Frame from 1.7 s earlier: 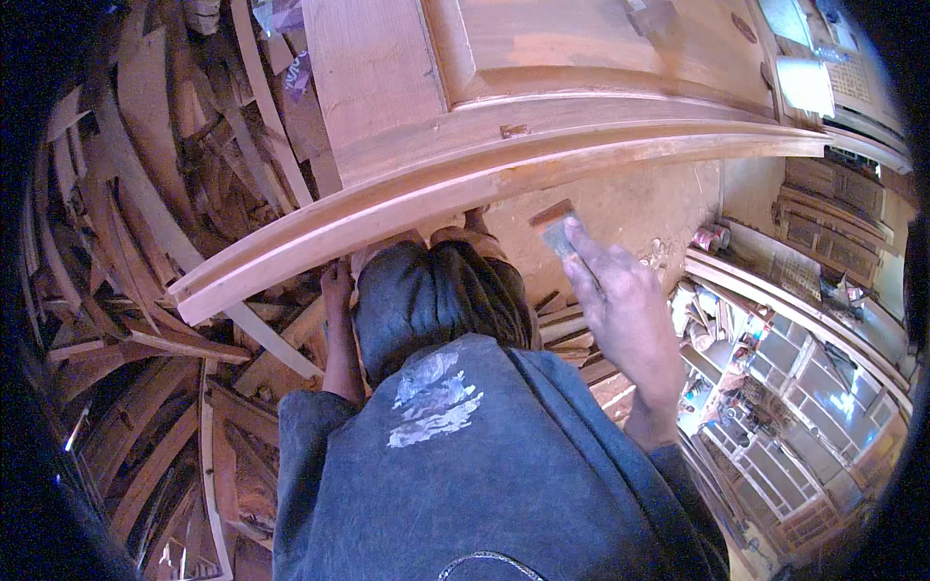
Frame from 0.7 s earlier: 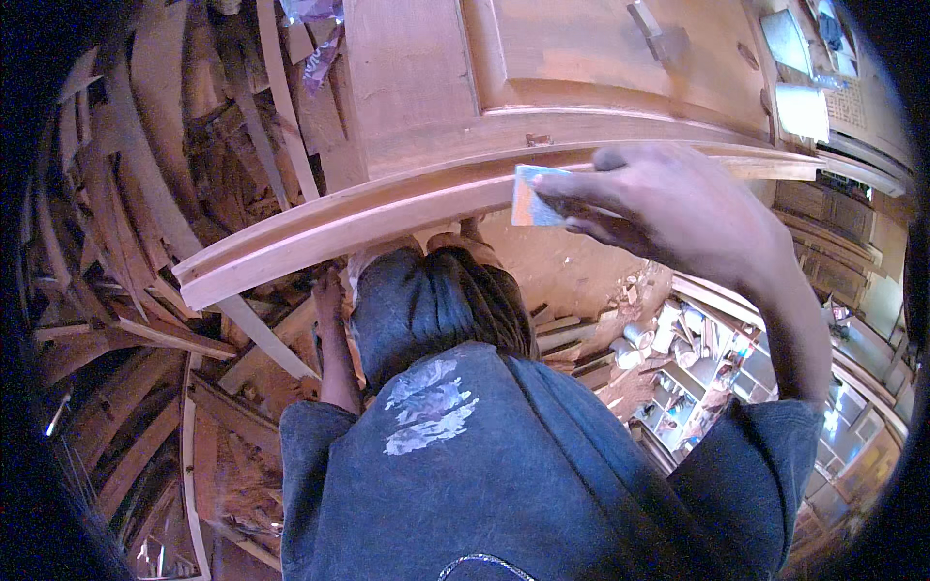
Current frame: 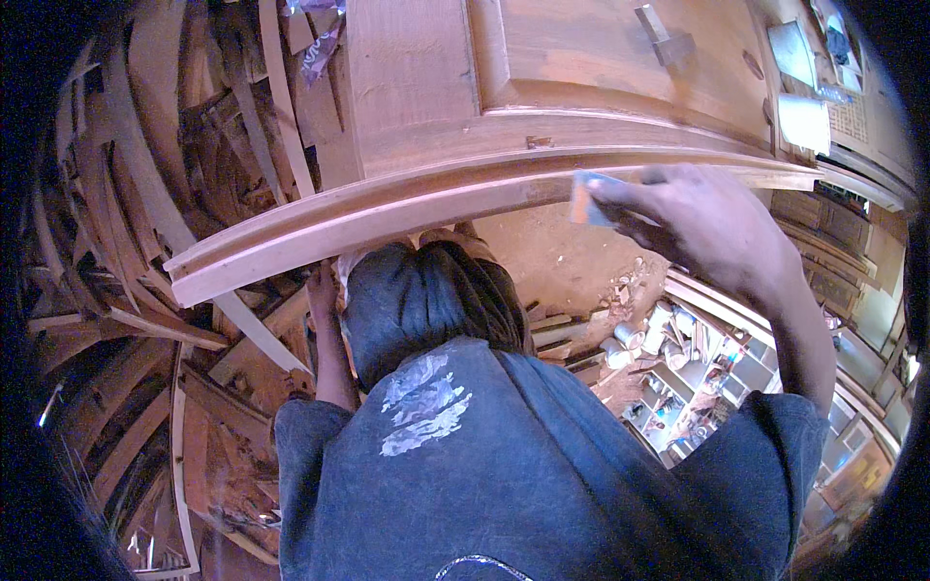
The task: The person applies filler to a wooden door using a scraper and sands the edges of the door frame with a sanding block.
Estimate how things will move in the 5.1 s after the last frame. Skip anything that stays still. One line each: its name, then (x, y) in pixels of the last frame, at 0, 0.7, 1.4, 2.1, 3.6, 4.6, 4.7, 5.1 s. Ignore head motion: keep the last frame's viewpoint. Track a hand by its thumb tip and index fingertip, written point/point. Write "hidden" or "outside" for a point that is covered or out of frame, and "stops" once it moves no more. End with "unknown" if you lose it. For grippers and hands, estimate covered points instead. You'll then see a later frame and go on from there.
metal scraper with wooden handle: (610, 205) (675, 215) (601, 230) (610, 230) (583, 231) (679, 223) (699, 244) (651, 249)
left hand: (325, 258)/(333, 272) (334, 252)/(341, 259) (322, 242)/(325, 252) (327, 242)/(329, 247) (325, 247)/(329, 256) (362, 267)/(356, 271) (381, 263)/(374, 261) (488, 313)/(477, 288)
right hand: (633, 227)/(608, 193) (682, 235)/(670, 190) (589, 249)/(608, 204) (600, 242)/(614, 203) (570, 246)/(594, 200) (683, 246)/(678, 195) (695, 258)/(695, 215) (662, 263)/(623, 253)

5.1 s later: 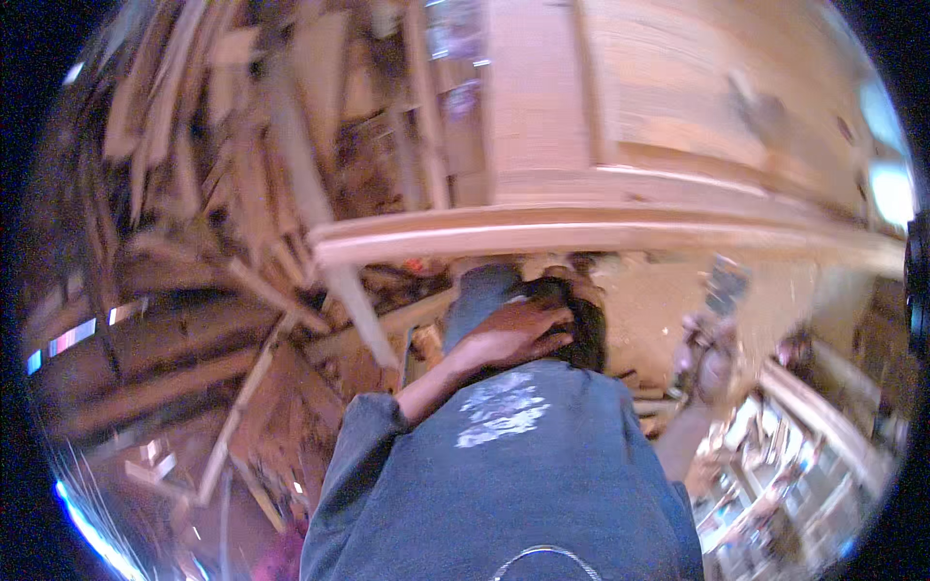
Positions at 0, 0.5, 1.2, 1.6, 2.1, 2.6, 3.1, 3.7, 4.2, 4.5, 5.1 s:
metal scraper with wooden handle: (719, 306) (682, 379) (760, 392) (800, 367) (874, 253) hidden hidden hidden hidden hidden hidden
left hand: (566, 342)/(562, 321) (654, 385)/(657, 359) (803, 345)/(800, 334) (824, 346)/(827, 331) (879, 272)/(878, 259) (848, 221)/(844, 200) (847, 211)/(839, 196) stops
right hand: (727, 320)/(695, 309) (702, 377)/(680, 359) (758, 399)/(749, 394) (801, 372)/(792, 367) (877, 269)/(870, 262) unknown

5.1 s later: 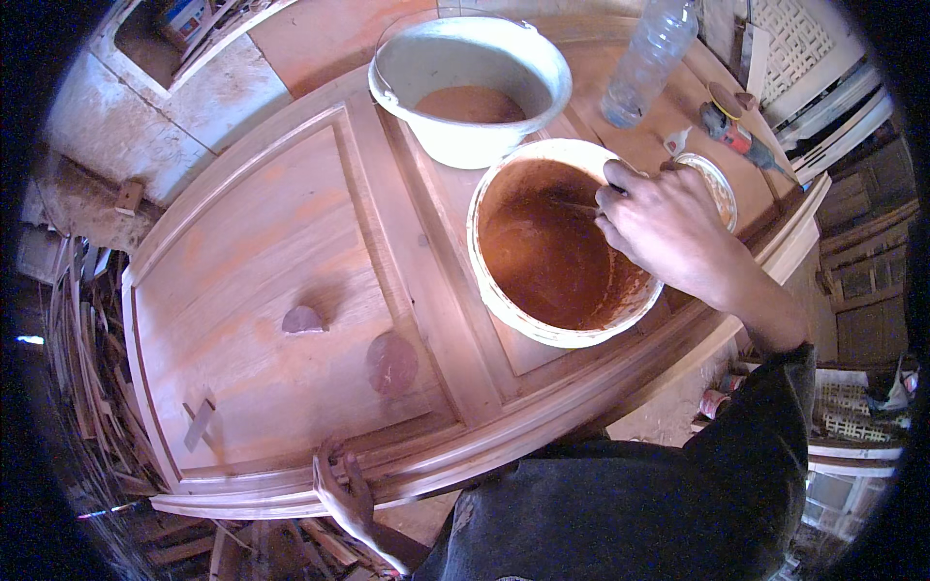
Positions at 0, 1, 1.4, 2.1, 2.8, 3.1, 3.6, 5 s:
metal scraper with wooden handle: (590, 211) (583, 215) (635, 194) (644, 248) (594, 217) (589, 261) (601, 215) (647, 218)
right hand: (618, 216)/(623, 209) (605, 222)/(614, 212) (673, 213)/(673, 196) (668, 265)/(673, 248) (603, 228)/(614, 216) (615, 247)/(618, 232) (624, 223)/(631, 216) (677, 220)/(675, 209)

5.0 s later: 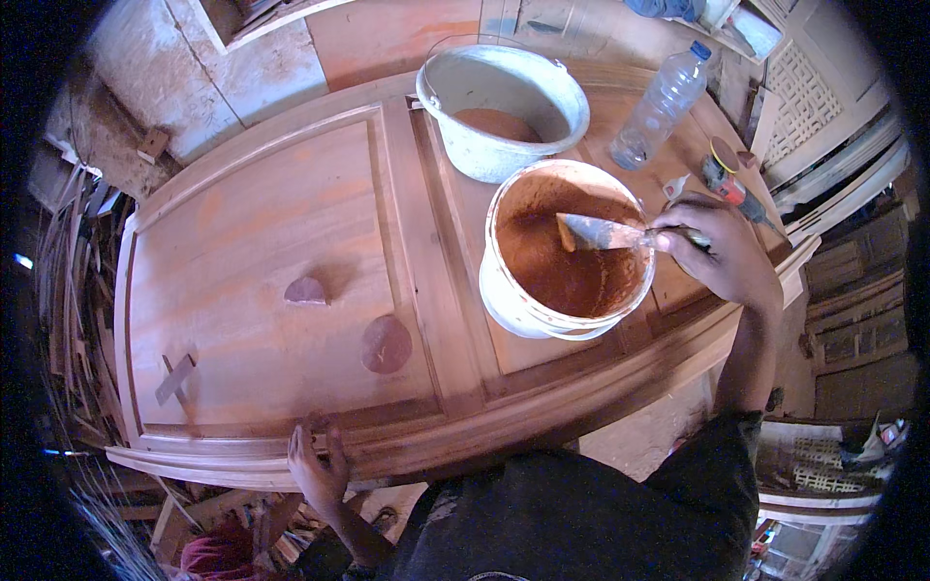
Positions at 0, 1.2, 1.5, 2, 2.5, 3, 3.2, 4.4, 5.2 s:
metal scraper with wooden handle: (639, 237) (682, 254) (662, 263) (665, 255) (444, 405) (446, 437) (444, 432) (293, 453) (200, 444)
left hand: (331, 430)/(318, 418) (326, 425)/(315, 414) (325, 427)/(315, 415) (329, 434)/(318, 420) (466, 431)/(464, 394) (455, 449)/(428, 408) (451, 451)/(422, 408) (295, 468)/(306, 445) (190, 447)/(197, 422)
right hand: (665, 241)/(664, 232) (702, 293)/(704, 276) (692, 293)/(688, 279) (668, 292)/(685, 266) (478, 464)/(469, 426) (492, 465)/(458, 416) (512, 460)/(467, 414) (572, 408)/(537, 401) (395, 492)/(374, 446)

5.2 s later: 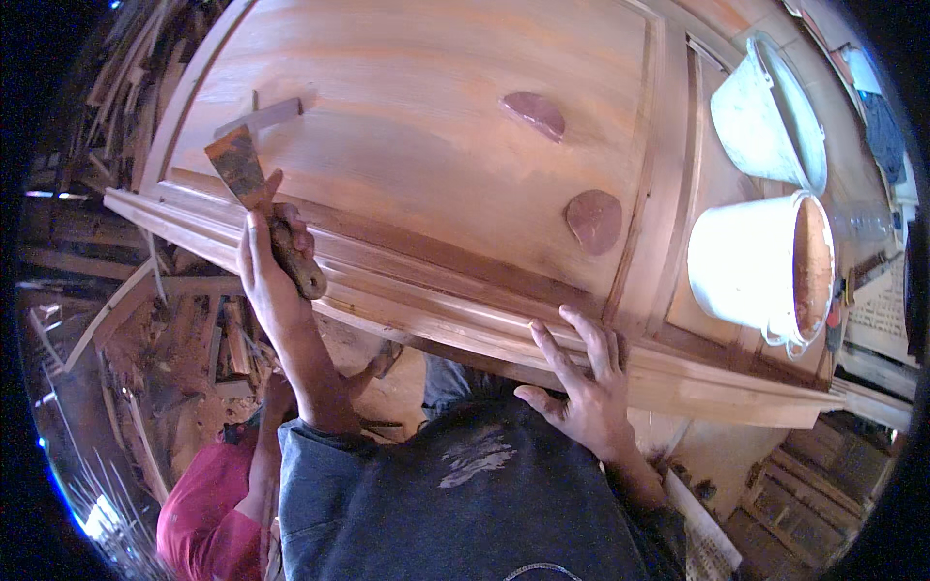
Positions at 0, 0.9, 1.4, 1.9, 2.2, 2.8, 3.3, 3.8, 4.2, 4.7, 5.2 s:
metal scraper with wooden handle: (262, 211) (266, 190) (269, 189) (267, 191) (265, 190) (269, 191) (271, 188) (179, 300) (273, 388) (248, 367) (217, 322)
left hand: (248, 207)/(272, 179) (255, 188)/(286, 164) (254, 186)/(286, 180) (253, 191)/(283, 170) (252, 189)/(289, 177) (255, 192)/(290, 175) (256, 189)/(289, 165) (169, 303)/(182, 267) (267, 381)/(290, 387) (244, 355)/(263, 360) (204, 313)/(218, 305)
right hand: (519, 386)/(537, 324) (521, 376)/(537, 325) (525, 385)/(567, 347) (574, 394)/(563, 353) (567, 387)/(551, 339) (539, 380)/(498, 333) (673, 426)/(654, 393) (685, 386)/(652, 364) (666, 317)/(617, 307) (565, 296)/(498, 287) (302, 254)/(269, 259)

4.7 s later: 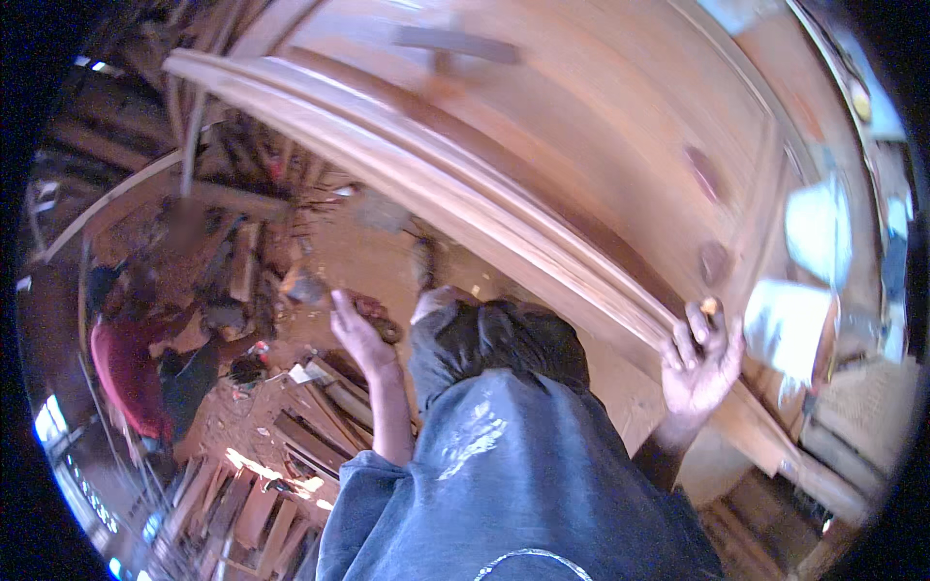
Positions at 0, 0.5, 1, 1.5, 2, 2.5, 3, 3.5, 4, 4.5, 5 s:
metal scraper with wooden handle: (337, 301) (290, 236) (278, 235) (269, 206) (204, 126) (190, 142) (176, 143) (173, 141) (170, 149) stops
left hand: (336, 286)/(358, 297) (276, 221)/(296, 216) (278, 236)/(285, 236) (264, 207)/(272, 207) (193, 131)/(212, 121) (180, 151)/(196, 140) (168, 150)/(183, 136) (167, 148)/(180, 133) (163, 155)/(178, 139) stops
right hand: (741, 320)/(713, 303) (613, 225)/(557, 208) (571, 114)/(513, 112) (539, 84)/(483, 86) (412, 13)/(386, 25) (185, 58)/(197, 39) (186, 59)/(193, 38) (190, 65)/(191, 43) (183, 61)/(196, 41) (180, 61)/(186, 38) (187, 64)/(190, 39)

